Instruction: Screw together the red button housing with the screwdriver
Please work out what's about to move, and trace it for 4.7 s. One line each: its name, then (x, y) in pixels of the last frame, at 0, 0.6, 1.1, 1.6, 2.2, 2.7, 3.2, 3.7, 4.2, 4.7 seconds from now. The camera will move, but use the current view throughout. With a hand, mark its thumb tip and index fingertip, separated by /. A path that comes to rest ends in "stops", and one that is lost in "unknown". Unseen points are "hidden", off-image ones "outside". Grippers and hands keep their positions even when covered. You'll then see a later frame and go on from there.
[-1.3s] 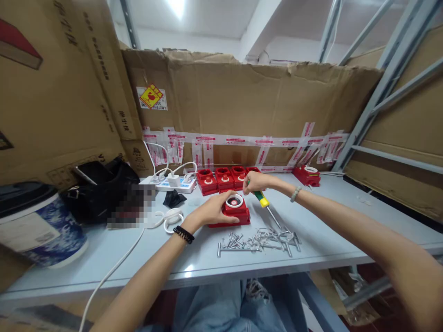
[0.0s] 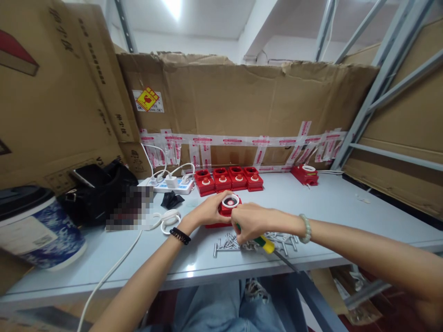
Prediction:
green and yellow screwdriver: (269, 247) (260, 192) (240, 191) (242, 193) (243, 192) (242, 194) (236, 193) (238, 193) stops
red housing base with black switch: (221, 222) (226, 212) (222, 218) (226, 222) stops
white plastic ring: (230, 201) (226, 190) (225, 190) (222, 193) stops
left hand: (235, 222)/(237, 198) (230, 205)/(223, 184) (225, 220)/(226, 193) (228, 220)/(220, 199) (226, 220)/(228, 188) stops
right hand: (242, 241)/(242, 236) (247, 161)/(251, 169) (238, 162)/(240, 169) (238, 166)/(240, 173) (240, 166)/(241, 172) (235, 166)/(240, 173) (230, 173)/(230, 173) (231, 177)/(228, 171) (235, 181)/(227, 170) (238, 183)/(232, 174)

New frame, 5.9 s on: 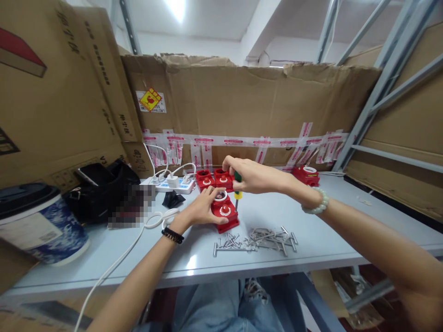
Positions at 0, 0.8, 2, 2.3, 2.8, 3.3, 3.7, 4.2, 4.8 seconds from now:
green and yellow screwdriver: (238, 194) (238, 194) (235, 193) (236, 193) (237, 193) (241, 187) (264, 218) (268, 226) (258, 204)
right hand: (231, 185)/(226, 174) (230, 187)/(231, 178) (232, 188)/(236, 178) (230, 188)/(231, 177) (234, 180)/(236, 172) (236, 175)/(231, 167) (231, 208)/(242, 212) (235, 218)/(240, 219) (237, 182)/(240, 189)

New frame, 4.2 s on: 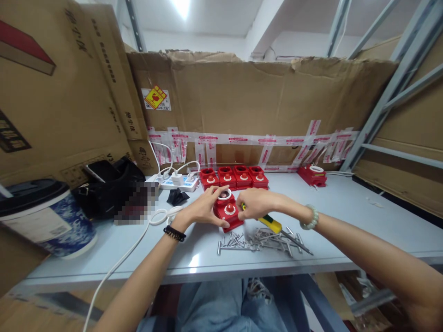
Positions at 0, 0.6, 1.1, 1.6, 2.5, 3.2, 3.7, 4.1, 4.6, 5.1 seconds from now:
green and yellow screwdriver: (276, 227) (265, 204) (255, 186) (251, 187) hidden (248, 191) stops
left hand: (227, 227)/(230, 187) (231, 216)/(224, 194) (234, 214)/(229, 194) stops
right hand: (240, 218)/(245, 218) (243, 182)/(246, 188) (250, 158)/(253, 169) (248, 160)/(251, 170) unknown

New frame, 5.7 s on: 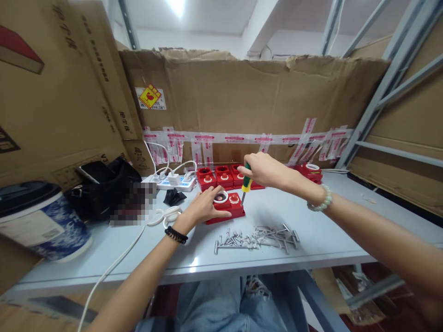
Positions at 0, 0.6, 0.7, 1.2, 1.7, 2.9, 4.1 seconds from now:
green and yellow screwdriver: (246, 186) (246, 186) (246, 187) (246, 185) (252, 180) (243, 198) (280, 194)
red button housing cover: (228, 203) (228, 203) (228, 202) (228, 202) (228, 202) (231, 202) (243, 173)
white plastic ring: (220, 196) (220, 196) (221, 197) (221, 197) (221, 196) (220, 195) (241, 164)
left hand: (231, 215)/(225, 195) (231, 215)/(225, 195) (231, 215)/(226, 195) (231, 215)/(225, 195) (231, 215)/(225, 195) (239, 233)/(234, 228) (223, 197)/(222, 183)
right hand: (242, 170)/(247, 171) (244, 177)/(243, 172) (244, 172)/(244, 172) (245, 176)/(241, 169) (244, 151)/(243, 153) (238, 166)/(236, 168) (247, 184)/(245, 172)

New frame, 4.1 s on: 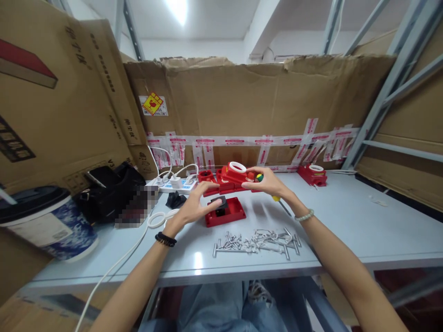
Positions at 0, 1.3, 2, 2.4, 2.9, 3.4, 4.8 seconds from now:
green and yellow screwdriver: (276, 197) (275, 201) (274, 203) (274, 202) (273, 202) hidden (250, 188)
red button housing cover: (239, 176) (238, 181) (238, 183) (231, 188) (236, 187) (219, 175) (227, 176)
white plastic ring: (237, 167) (235, 172) (233, 174) (223, 184) (226, 185) hidden (216, 180)
left hand: (219, 200)/(219, 186) (183, 194)/(181, 191) (175, 199)/(178, 188) (220, 189)/(222, 175) (231, 193)/(230, 176) (205, 164)/(212, 171) (220, 180)/(212, 175)
right hand: (243, 187)/(242, 175) (241, 189)/(244, 181) (241, 191)/(243, 182) (235, 199)/(236, 181) (247, 171)/(252, 186) (226, 191)/(230, 195) (235, 184)/(237, 187)

